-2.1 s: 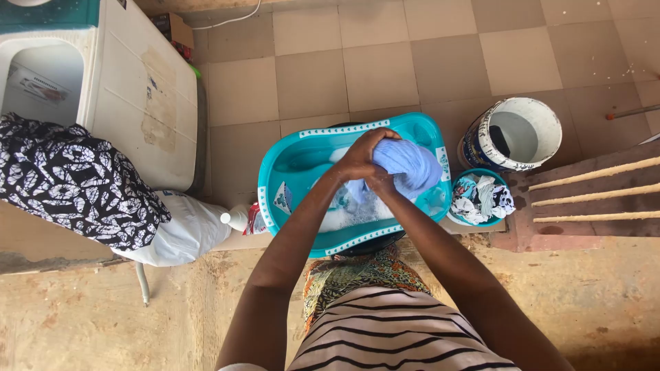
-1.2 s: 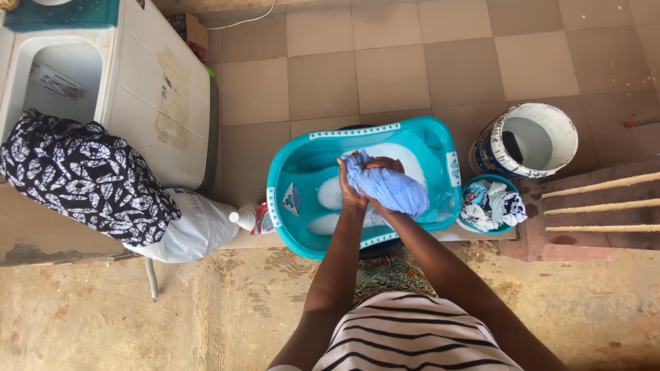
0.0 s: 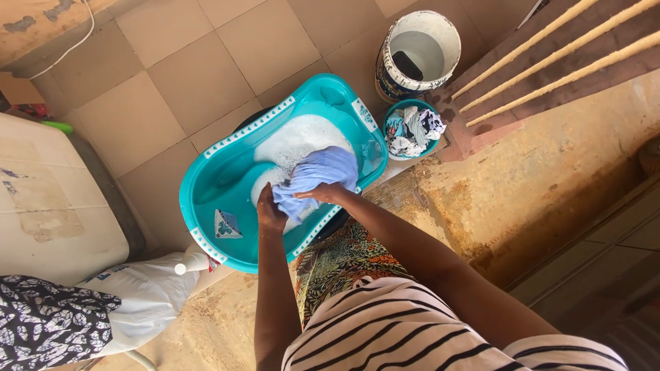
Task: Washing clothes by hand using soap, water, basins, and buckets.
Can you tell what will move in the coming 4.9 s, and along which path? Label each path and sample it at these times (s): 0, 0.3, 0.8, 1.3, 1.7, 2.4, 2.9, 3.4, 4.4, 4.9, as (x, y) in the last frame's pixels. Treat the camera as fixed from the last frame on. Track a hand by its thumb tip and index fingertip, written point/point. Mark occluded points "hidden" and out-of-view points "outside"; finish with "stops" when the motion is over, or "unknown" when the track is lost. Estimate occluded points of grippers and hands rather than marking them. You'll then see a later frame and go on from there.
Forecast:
light blue cloth: (318, 177) (398, 131) (483, 92) (435, 97) (416, 99) (413, 92) (421, 101) stops
teal baby bathtub: (284, 172) (284, 172) (284, 172) (284, 172) (284, 172) (284, 172) (284, 172) (284, 172) (266, 151) (282, 187)
left hand: (268, 184)/(277, 180) (276, 200)/(281, 199) (304, 181)/(306, 180) (339, 184)/(341, 183) (351, 185)/(353, 184) (362, 191)/(363, 190) (343, 201)/(347, 199) (276, 258)/(270, 261) (201, 203)/(196, 211) (220, 257)/(218, 266)
right hand: (300, 182)/(303, 175) (386, 163)/(387, 152) (468, 125)/(461, 109) (449, 116)/(446, 105) (424, 112)/(421, 106) (405, 107)/(396, 94) (307, 119)/(291, 93) (311, 174)/(321, 168) (347, 90)/(357, 83) (350, 95)/(362, 95)

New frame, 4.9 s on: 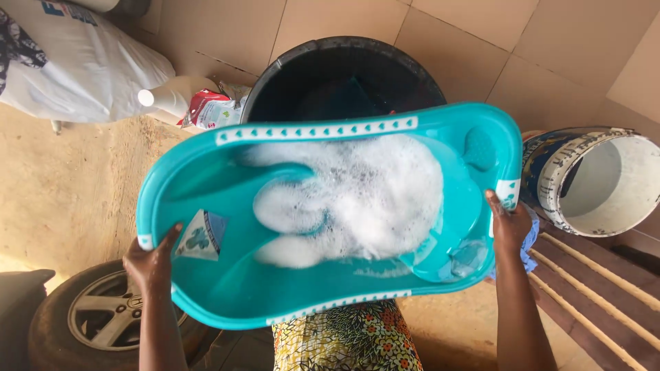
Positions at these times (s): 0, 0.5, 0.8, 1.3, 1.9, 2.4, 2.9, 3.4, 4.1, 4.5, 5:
teal baby bathtub: (330, 214) (272, 329) (239, 364) (235, 365) (244, 286) (273, 221) (268, 186) (269, 161) (283, 92) (287, 89) (362, 266)
large black plastic basin: (345, 85) (345, 85) (345, 85) (345, 85) (345, 85) (345, 85) (345, 85) (345, 85) (345, 85) (296, 41) outside
left hand: (178, 228)/(166, 230) outside outside outside (144, 301)/(139, 308) (173, 229)/(166, 237) (160, 178)/(153, 180) (171, 159)/(162, 164) (186, 79)/(172, 80) (193, 61)/(175, 58) (245, 170)/(231, 152)
right hand: (489, 194)/(494, 201) (425, 265)/(434, 264) (378, 296)/(393, 300) (361, 304)/(379, 311) (388, 227)/(400, 232) (418, 180)/(431, 186) (418, 178)/(431, 183) (403, 162)/(412, 165) (407, 123)/(419, 128) (410, 127)/(420, 134) (357, 42)/(355, 50)

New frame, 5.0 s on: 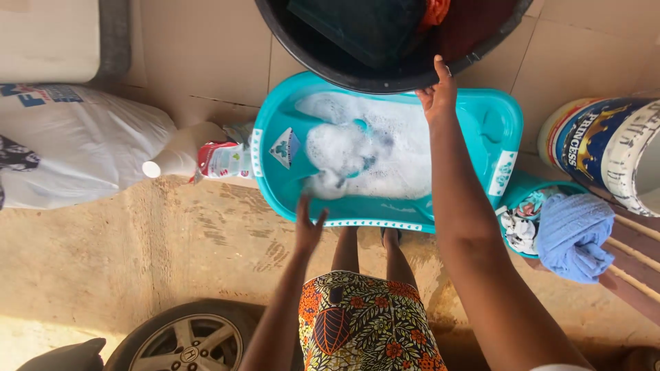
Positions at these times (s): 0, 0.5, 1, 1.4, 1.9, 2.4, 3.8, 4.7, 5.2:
large black plastic basin: (394, 31) outside (359, 159) outside outside outside outside hidden outside
translucent teal lid: (356, 26) (356, 26) (356, 26) (356, 26) (356, 26) outside hidden hidden hidden
orange mesh sponge: (435, 11) (435, 11) (435, 11) (435, 11) (435, 11) (435, 11) (435, 11) outside outside
left hand: (326, 211)/(308, 194) (321, 326)/(311, 310) outside/(162, 369) outside outside outside outside outside outside
right hand: (436, 58)/(430, 66) (437, 37)/(443, 35) (486, 234)/(482, 234) (497, 339)/(500, 337) outside/(493, 349) outside unknown

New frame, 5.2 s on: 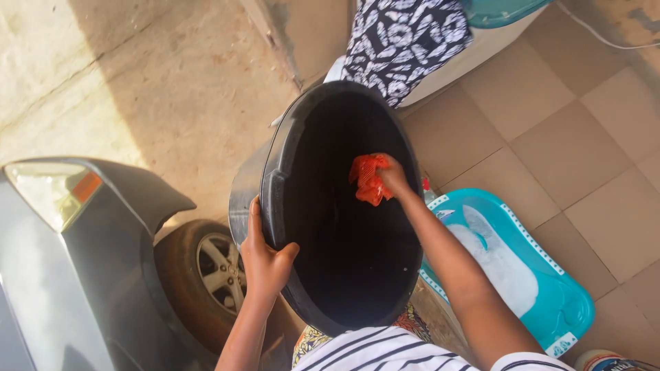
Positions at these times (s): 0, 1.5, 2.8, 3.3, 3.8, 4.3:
large black plastic basin: (332, 206) (473, 234) (573, 237) (551, 237) (654, 272) (658, 271)
left hand: (288, 247)/(255, 197) (413, 241)/(410, 187) (514, 212)/(512, 186) (498, 243)/(478, 228) (585, 262)/(596, 245) (608, 300)/(597, 292)
right hand: (378, 172)/(374, 158) (482, 300)/(484, 303) outside outside outside outside

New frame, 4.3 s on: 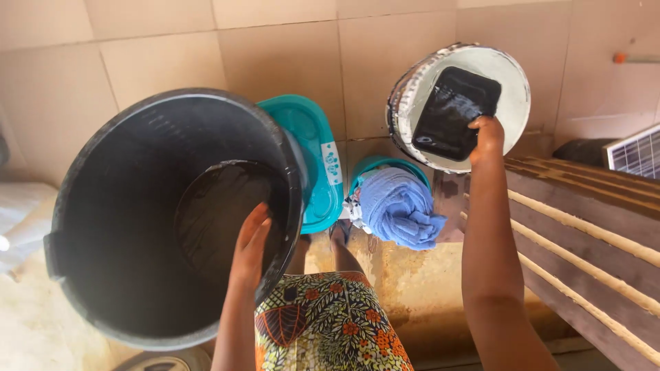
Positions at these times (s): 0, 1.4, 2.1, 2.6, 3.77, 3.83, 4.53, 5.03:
large black plastic basin: (175, 218) (175, 218) (191, 230) (170, 317) outside outside (252, 317) (209, 350)
small black rectangular container: (456, 113) (295, 196) (486, 141) stops
left hand: (264, 224)/(263, 208) (255, 213)/(256, 207) (171, 297)/(153, 283) outside/(166, 350) outside outside outside outside
right hand: (475, 122)/(478, 120) (316, 208)/(344, 185) (324, 182)/(335, 161) (352, 263)/(359, 239) (317, 270)/(318, 254) (325, 275)/(325, 258) (278, 165)/(275, 144) (252, 299)/(240, 296)

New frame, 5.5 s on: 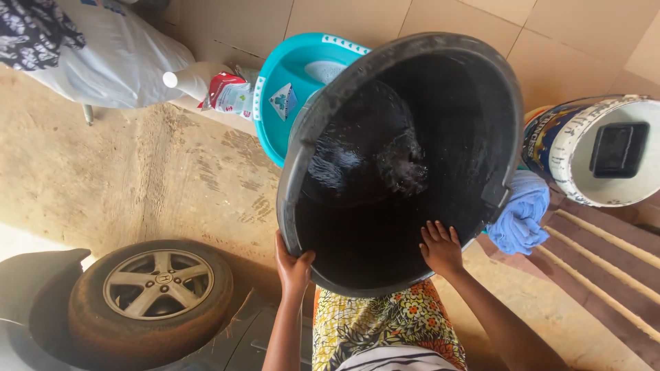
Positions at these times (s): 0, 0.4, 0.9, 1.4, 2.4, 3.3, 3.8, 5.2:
large black plastic basin: (399, 165) (375, 161) (374, 221) (254, 280) (98, 313) (10, 352) outside outside
left hand: (309, 254)/(293, 228) (316, 254)/(284, 238) (315, 274)/(297, 269) (254, 316)/(257, 316) (144, 333)/(156, 330) outside outside outside
right hand: (414, 248)/(416, 235) (426, 268)/(409, 256) (461, 281)/(450, 279) (281, 326)/(254, 321) (24, 364)/(26, 363) outside (44, 370)/outside outside

